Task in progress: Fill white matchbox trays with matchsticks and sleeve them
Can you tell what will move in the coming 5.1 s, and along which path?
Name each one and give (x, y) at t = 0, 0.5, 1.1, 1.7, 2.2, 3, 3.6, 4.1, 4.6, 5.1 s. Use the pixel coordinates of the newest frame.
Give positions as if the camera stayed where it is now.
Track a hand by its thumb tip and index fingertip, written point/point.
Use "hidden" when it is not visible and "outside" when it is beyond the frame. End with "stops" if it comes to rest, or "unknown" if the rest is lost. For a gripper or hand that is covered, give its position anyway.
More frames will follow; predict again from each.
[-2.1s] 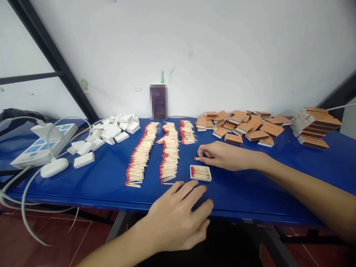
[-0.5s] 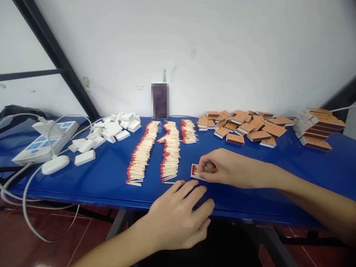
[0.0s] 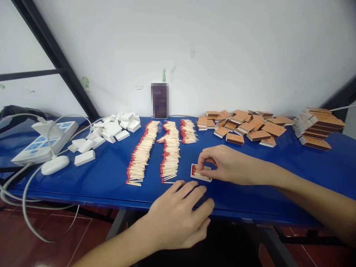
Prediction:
left hand: (207, 218)/(210, 205) (206, 215)/(210, 201) (207, 213)/(210, 195) stops
right hand: (200, 171)/(202, 173) (199, 153)/(201, 155) (193, 142)/(188, 140) (193, 145)/(191, 147) (194, 146)/(192, 148) (196, 147)/(192, 149) (196, 143)/(192, 146) (196, 144)/(192, 147) (197, 146)/(191, 148) (195, 147)/(187, 148)

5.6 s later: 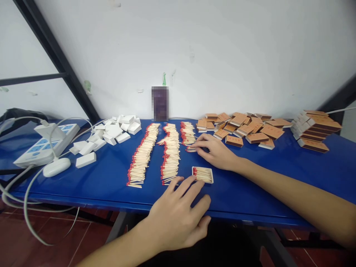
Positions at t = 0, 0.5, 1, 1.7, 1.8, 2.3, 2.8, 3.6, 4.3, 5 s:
right hand: (197, 148)/(189, 149) (196, 149)/(189, 149) (196, 149)/(189, 151) (195, 152)/(190, 153) (196, 152)/(190, 154) (194, 152)/(189, 154) (192, 152)/(189, 154) (193, 150)/(191, 149) (192, 151)/(190, 151) (193, 154)/(193, 156)

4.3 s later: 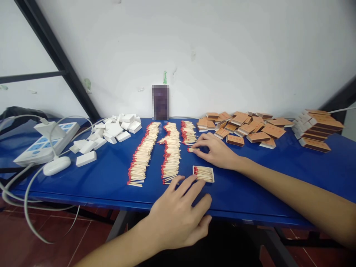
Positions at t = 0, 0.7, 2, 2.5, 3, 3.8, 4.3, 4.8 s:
small bunch of red-tipped matches: (194, 150) (195, 153) (198, 156) (199, 157) (203, 157) (203, 161) (201, 170) (201, 171)
right hand: (193, 150)/(191, 150) (193, 153)/(194, 155) (196, 155)/(194, 158) (199, 156)/(196, 159) (203, 159)/(201, 160) (203, 166)/(200, 166) (198, 175)/(197, 174) (199, 176)/(200, 175)

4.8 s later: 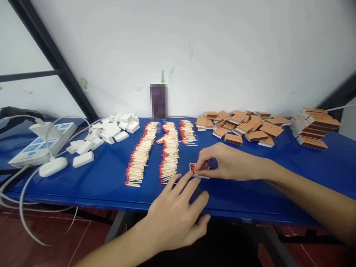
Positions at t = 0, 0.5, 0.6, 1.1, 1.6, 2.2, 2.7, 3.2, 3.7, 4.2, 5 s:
single matchstick: hidden hidden hidden (200, 158) (201, 158) (199, 163) (199, 165) (199, 166) (199, 167) hidden hidden
right hand: (197, 176)/(198, 175) (207, 163)/(209, 164) (208, 164)/(209, 165) (209, 161)/(212, 162) (202, 159)/(205, 161) (202, 166)/(207, 167) (204, 165)/(206, 167) (204, 166)/(203, 168) (206, 168)/(204, 169) (202, 176)/(197, 167) (213, 172)/(203, 158)

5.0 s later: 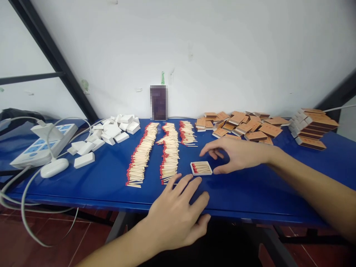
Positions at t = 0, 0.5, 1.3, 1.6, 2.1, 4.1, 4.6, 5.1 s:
orange matchbox sleeve: (233, 137) (232, 139) (226, 168) (222, 169) (219, 167) (317, 136) (313, 136) (309, 136)
left hand: (206, 214)/(208, 195) (203, 210)/(212, 199) (201, 174)/(198, 159) (200, 176)/(193, 166) (203, 177)/(200, 166) unknown
right hand: (213, 172)/(203, 158) (232, 141)/(231, 141) (227, 174)/(225, 170) (222, 177)/(217, 170) (220, 175)/(214, 164) (305, 137)/(314, 139) (299, 137)/(314, 138) (293, 138)/(311, 136)

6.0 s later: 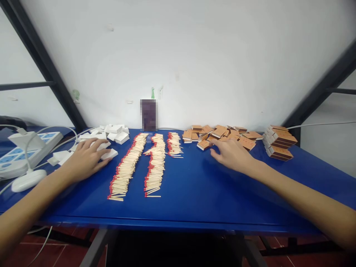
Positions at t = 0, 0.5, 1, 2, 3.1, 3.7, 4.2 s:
empty white matchbox tray: (101, 146) (103, 152) (190, 210) (189, 205) (191, 205) (189, 202) (188, 201)
small bunch of red-tipped matches: hidden hidden (175, 153) (176, 154) (178, 162) (177, 166) (178, 165)
left hand: (112, 156)/(111, 153) (101, 156)/(102, 144) (192, 220)/(204, 209) (188, 217)/(193, 203) (186, 218)/(193, 204) (179, 215)/(191, 201) (187, 227)/(195, 215)
right hand: (214, 149)/(211, 148) (209, 154)/(206, 152) (177, 157)/(172, 151) (177, 157)/(173, 154) (181, 164)/(181, 165) stops

